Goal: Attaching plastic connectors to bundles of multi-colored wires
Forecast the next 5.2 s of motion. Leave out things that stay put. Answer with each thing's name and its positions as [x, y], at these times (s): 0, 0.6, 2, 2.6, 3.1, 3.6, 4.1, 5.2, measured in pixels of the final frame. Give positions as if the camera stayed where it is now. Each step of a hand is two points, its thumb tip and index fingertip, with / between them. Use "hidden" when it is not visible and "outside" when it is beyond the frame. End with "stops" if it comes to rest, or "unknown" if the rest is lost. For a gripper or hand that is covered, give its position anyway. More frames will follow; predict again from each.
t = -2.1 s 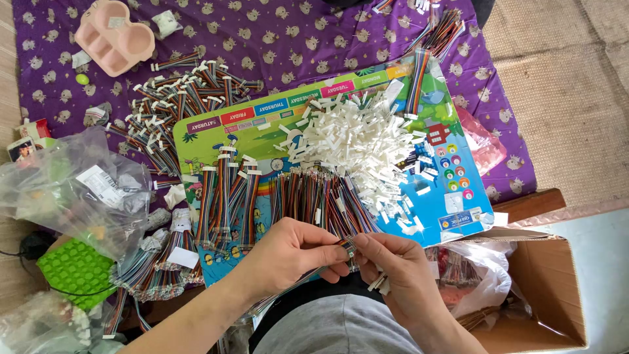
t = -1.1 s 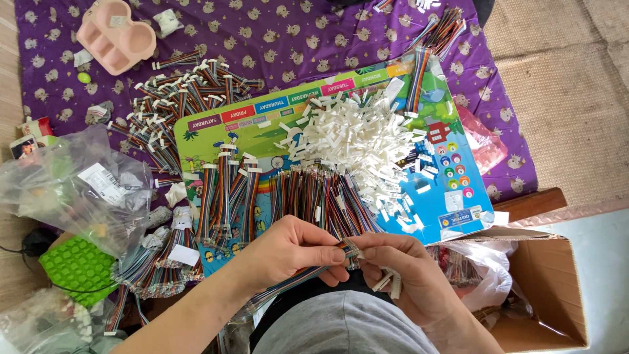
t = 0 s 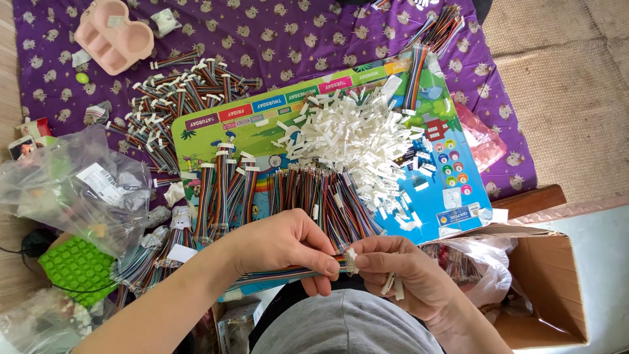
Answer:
multi-colored wire bundle: [285, 272] [287, 271] [288, 271] [289, 270] [307, 253] [219, 197] [224, 195] [224, 195]
multi-colored wire bundle: hidden hidden hidden hidden hidden hidden [311, 215] [325, 211]
handful of white plastic connectors: [392, 285] [393, 285] [379, 261] [380, 259] [376, 272] [382, 244] [346, 261] [371, 261]
left hand: [338, 270]/[336, 281] [338, 271]/[336, 277] [331, 267]/[322, 285] [331, 262]/[325, 280] [326, 256]/[311, 268] [254, 189]/[244, 176] [308, 223]/[303, 245] [341, 215]/[347, 223]
right hand: [359, 264]/[350, 258] [355, 262]/[353, 257] [344, 261]/[345, 260] [346, 261]/[343, 257] [344, 248]/[342, 244] [386, 203]/[367, 216] [318, 229]/[321, 242] [338, 262]/[338, 275]

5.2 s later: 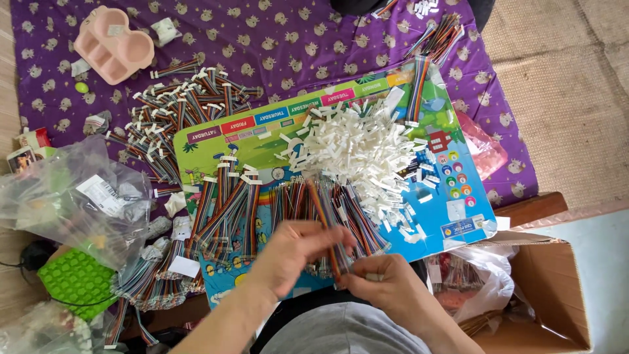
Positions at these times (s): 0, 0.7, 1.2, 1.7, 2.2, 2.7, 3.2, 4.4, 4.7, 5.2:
multi-colored wire bundle: [327, 228] [333, 288] [326, 284] [328, 278] [327, 261] [318, 274] [306, 270] [293, 283] stops
handful of white plastic connectors: [374, 278] [397, 266] [392, 261] [386, 255] [394, 265] [385, 255] [392, 243] [399, 284] stops
left hand: [344, 234]/[350, 241] [373, 263]/[377, 266] [360, 257]/[365, 259] [368, 252]/[365, 268] [367, 247]/[377, 253] [355, 245]/[361, 252] [332, 243]/[340, 247] [344, 281]/[339, 291] stops
right hand: [341, 279]/[341, 293] [369, 228]/[361, 246] [359, 235]/[373, 263] [354, 233]/[350, 241] [371, 222]/[380, 247] [390, 237]/[365, 219] [382, 223]/[376, 206] [361, 265]/[357, 259] [363, 270]/[357, 259] [363, 276]/[357, 266]

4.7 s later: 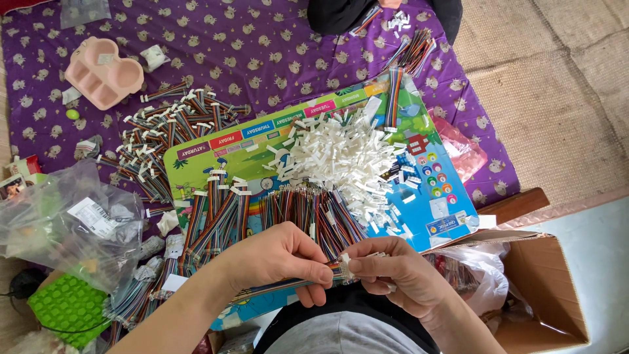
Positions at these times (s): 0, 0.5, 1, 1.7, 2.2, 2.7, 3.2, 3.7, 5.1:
multi-colored wire bundle: [285, 283] [285, 285] [285, 289] [284, 288] [282, 287] [282, 288] [282, 289] [286, 284] [305, 265]
handful of white plastic connectors: [387, 281] [387, 281] [388, 280] [386, 280] [381, 278] [378, 277] [367, 266] [368, 265] [358, 256]
left hand: [332, 278]/[330, 287] [332, 281]/[331, 290] [335, 284]/[332, 292] [334, 283]/[329, 291] [332, 283]/[329, 289] [331, 282]/[328, 289] [331, 283]/[326, 295] [329, 273]/[326, 290] [328, 263]/[315, 279]
right hand: [352, 268]/[346, 258] [352, 273]/[346, 265] [354, 273]/[349, 265] [350, 273]/[346, 266] [351, 269]/[347, 266] [347, 275]/[346, 269] [338, 273]/[339, 273] [342, 275]/[339, 270] [335, 257]/[334, 256]

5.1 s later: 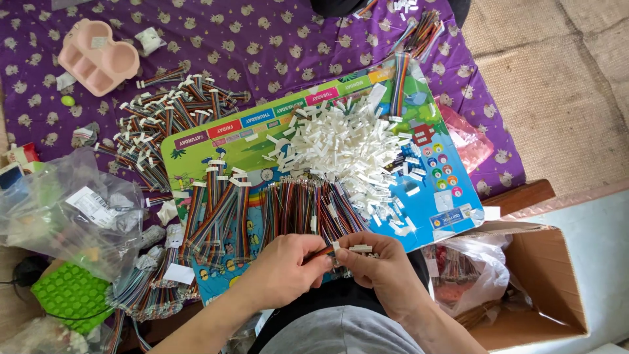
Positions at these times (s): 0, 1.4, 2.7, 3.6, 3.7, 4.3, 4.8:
multi-colored wire bundle: hidden [315, 225] [339, 285] [318, 295] [312, 297] [306, 276] [307, 282]
handful of white plastic connectors: [362, 251] hidden hidden hidden hidden [377, 258] [376, 272]
left hand: [330, 259]/[317, 275] [330, 261]/[345, 263] [367, 250]/[365, 269] [357, 258]/[359, 263] [359, 258]/[357, 269] [337, 244]/[346, 250] [349, 263]/[359, 263]
right hand: [338, 252]/[337, 250] [326, 270]/[354, 287] [351, 227]/[352, 248] [351, 234]/[350, 251] [346, 236]/[341, 251] [364, 230]/[359, 229] [353, 244]/[344, 249]

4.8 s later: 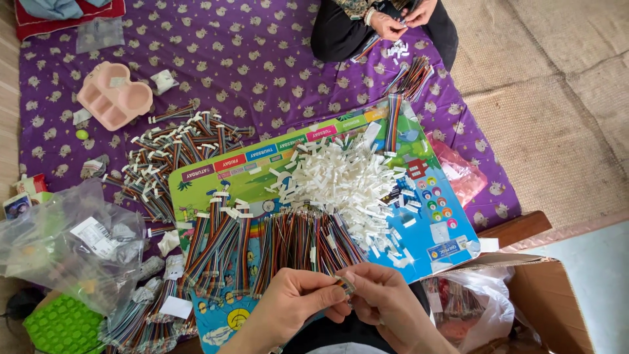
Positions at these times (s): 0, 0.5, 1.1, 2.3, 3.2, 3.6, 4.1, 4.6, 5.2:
multi-colored wire bundle: [303, 313] [293, 313] [292, 307] [293, 298] [290, 314] [294, 315] [304, 300] [308, 288] hidden
handful of white plastic connectors: [371, 303] [394, 306] [395, 308] [381, 285] [378, 291] [380, 294] [380, 288] [371, 281] [391, 282]
left hand: [344, 292]/[353, 293] [342, 302]/[342, 311] [344, 296]/[339, 308] [341, 298]/[335, 311] [342, 307]/[338, 318] [346, 309]/[343, 320] [344, 290]/[331, 312] [339, 284]/[334, 299] [279, 296]/[260, 282]
right hand: [348, 274]/[339, 279] [355, 286]/[351, 283] [356, 287]/[350, 282] [352, 290]/[349, 289] [350, 295]/[347, 294] [348, 296]/[345, 298] [350, 288]/[348, 285] [342, 276]/[340, 273] [379, 255]/[366, 246]

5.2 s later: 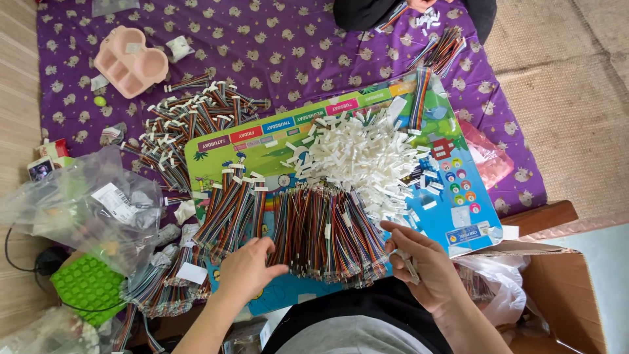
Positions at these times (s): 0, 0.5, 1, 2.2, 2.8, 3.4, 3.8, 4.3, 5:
multi-colored wire bundle: hidden [298, 223] [348, 225] [345, 280] [344, 287] [335, 299] [326, 281] [330, 302] [311, 282]
handful of white plastic connectors: [406, 264] [342, 282] [390, 281] hidden hidden hidden [383, 263] [388, 271] [382, 285]
left hand: [290, 269]/[272, 254] [286, 248]/[291, 256] [354, 270]/[348, 281] [374, 255]/[375, 268] [374, 264]/[378, 267] [371, 259]/[375, 277] [357, 251]/[366, 254] [366, 281]/[372, 288] [356, 261]/[368, 260]
right hand: [396, 236]/[382, 226] [320, 248]/[311, 270] [374, 246]/[359, 258] [361, 231]/[355, 249] [368, 234]/[361, 250] [368, 235]/[361, 245] [384, 248]/[363, 229] [371, 246]/[369, 244] [363, 264]/[351, 253]

